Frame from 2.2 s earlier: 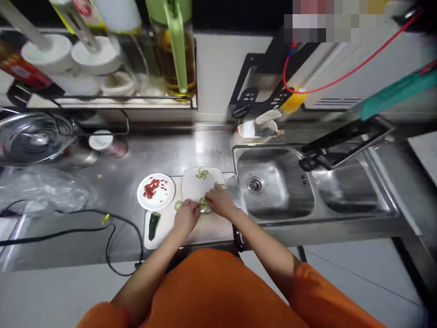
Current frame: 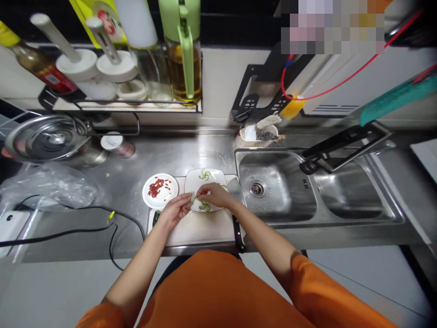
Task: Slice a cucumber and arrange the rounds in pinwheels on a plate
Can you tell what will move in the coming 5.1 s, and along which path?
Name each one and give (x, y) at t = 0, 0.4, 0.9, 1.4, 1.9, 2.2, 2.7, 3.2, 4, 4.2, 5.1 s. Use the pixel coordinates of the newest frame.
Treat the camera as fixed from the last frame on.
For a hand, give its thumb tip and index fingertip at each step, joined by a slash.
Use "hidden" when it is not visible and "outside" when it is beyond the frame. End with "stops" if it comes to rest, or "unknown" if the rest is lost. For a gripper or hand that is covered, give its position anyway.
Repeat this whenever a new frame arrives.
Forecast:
thin cucumber slice: (194, 197) (193, 192) stops
thin cucumber slice: (182, 204) (182, 204) (182, 204) (182, 204) (182, 204) (182, 204) (182, 204) (182, 204) (183, 204) (183, 205) (191, 196)
left hand: (191, 198)/(191, 194) (187, 195)/(188, 192) (185, 190)/(187, 188) (187, 191)/(188, 189) (189, 191)/(191, 190) (189, 191)/(191, 190) (176, 198)/(176, 194) (180, 203)/(182, 198) (181, 207)/(180, 206) (177, 200)/(177, 199) (190, 194)/(188, 192)
right hand: (200, 196)/(197, 197) (197, 189)/(195, 190) (195, 183)/(194, 186) (196, 185)/(195, 186) (201, 192)/(195, 189) (201, 193)/(195, 189) (203, 197)/(198, 193) (202, 209)/(200, 210) (186, 207)/(185, 208) (188, 204)/(187, 206) (196, 197)/(196, 200)

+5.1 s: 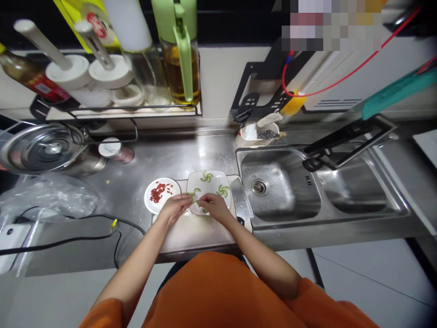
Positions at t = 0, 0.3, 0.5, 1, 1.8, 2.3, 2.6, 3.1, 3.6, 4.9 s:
small red chili piece: hidden hidden hidden hidden hidden hidden hidden hidden (166, 190) (195, 193)
left hand: (193, 199)/(191, 196) (191, 190)/(191, 189) (191, 189)/(193, 189) (191, 189)/(192, 192) (191, 188)/(193, 188) (190, 187)/(192, 188) (170, 195)/(171, 193) (163, 197)/(164, 195) (166, 194)/(168, 193) (193, 193)/(194, 198)
right hand: (199, 201)/(200, 204) (197, 196)/(196, 200) (198, 194)/(197, 199) (200, 193)/(199, 196) (199, 193)/(200, 194) (201, 193)/(201, 196) (220, 198)/(217, 202) (227, 207)/(224, 210) (227, 207)/(225, 210) (199, 193)/(196, 193)

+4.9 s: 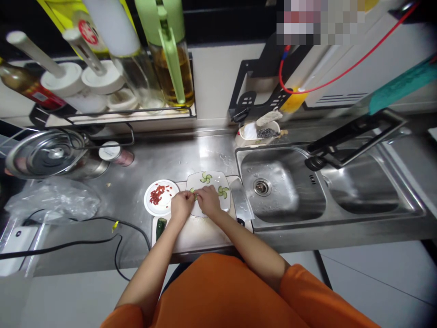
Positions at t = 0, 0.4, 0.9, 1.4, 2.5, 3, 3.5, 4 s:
small red chili piece: hidden hidden hidden hidden (185, 184) (207, 179) stops
left hand: (192, 195)/(193, 200) (191, 195)/(191, 197) (190, 195)/(191, 198) (185, 198)/(186, 198) (182, 185)/(184, 184) (204, 179)/(206, 178) stops
right hand: (198, 195)/(195, 194) (197, 195)/(194, 194) (197, 194)/(194, 194) (200, 194)/(197, 193) (213, 194)/(209, 192) (211, 179)/(209, 179) stops

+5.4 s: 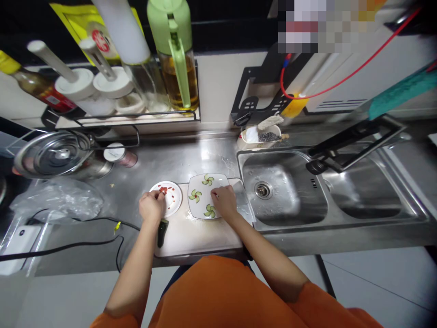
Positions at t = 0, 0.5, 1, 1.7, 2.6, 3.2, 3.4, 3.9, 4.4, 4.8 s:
small red chili piece: hidden (164, 192) (206, 197) (225, 197) (225, 195) stops
left hand: (161, 193)/(160, 193) (162, 190)/(159, 192) (205, 198)/(206, 197) (224, 199)/(225, 200) (223, 194)/(224, 195) stops
right hand: (213, 192)/(211, 194) (214, 197)/(212, 199) (226, 205)/(223, 204) (228, 199)/(227, 199) (228, 195)/(226, 196) stops

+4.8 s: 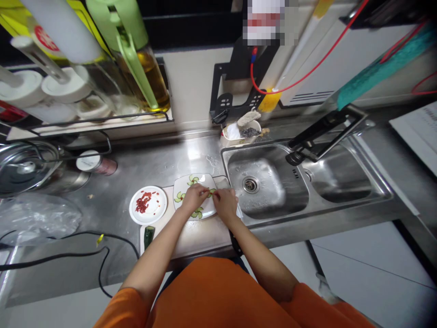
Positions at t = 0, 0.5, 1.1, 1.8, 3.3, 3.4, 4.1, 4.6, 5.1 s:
small red chili piece: hidden hidden (149, 198) (190, 208) (197, 212) stops
left hand: (208, 191)/(210, 191) (176, 201)/(178, 199) (149, 199)/(150, 199) (189, 209)/(190, 211) (195, 213)/(196, 212) (195, 213)/(196, 213) (195, 213)/(196, 213) (193, 212)/(194, 212) (174, 219)/(173, 214)
right hand: (215, 194)/(214, 194) (212, 200)/(211, 201) (208, 204)/(207, 206) (202, 207)/(200, 206) (200, 208)/(200, 212) (200, 208)/(200, 212) (201, 210)/(200, 211) (203, 210)/(202, 210) (220, 207)/(219, 201)

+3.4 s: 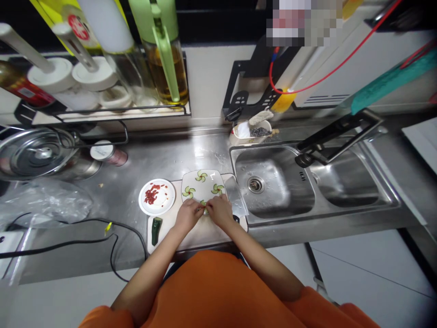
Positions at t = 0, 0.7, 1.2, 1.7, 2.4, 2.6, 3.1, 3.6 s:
left hand: (203, 208)/(204, 208) (203, 208)/(204, 208) (201, 207)/(201, 207) (183, 212)/(181, 207) (191, 208)/(189, 204) stops
right hand: (208, 204)/(207, 207) (209, 205)/(207, 207) (211, 205)/(209, 206) (228, 204)/(226, 197) stops

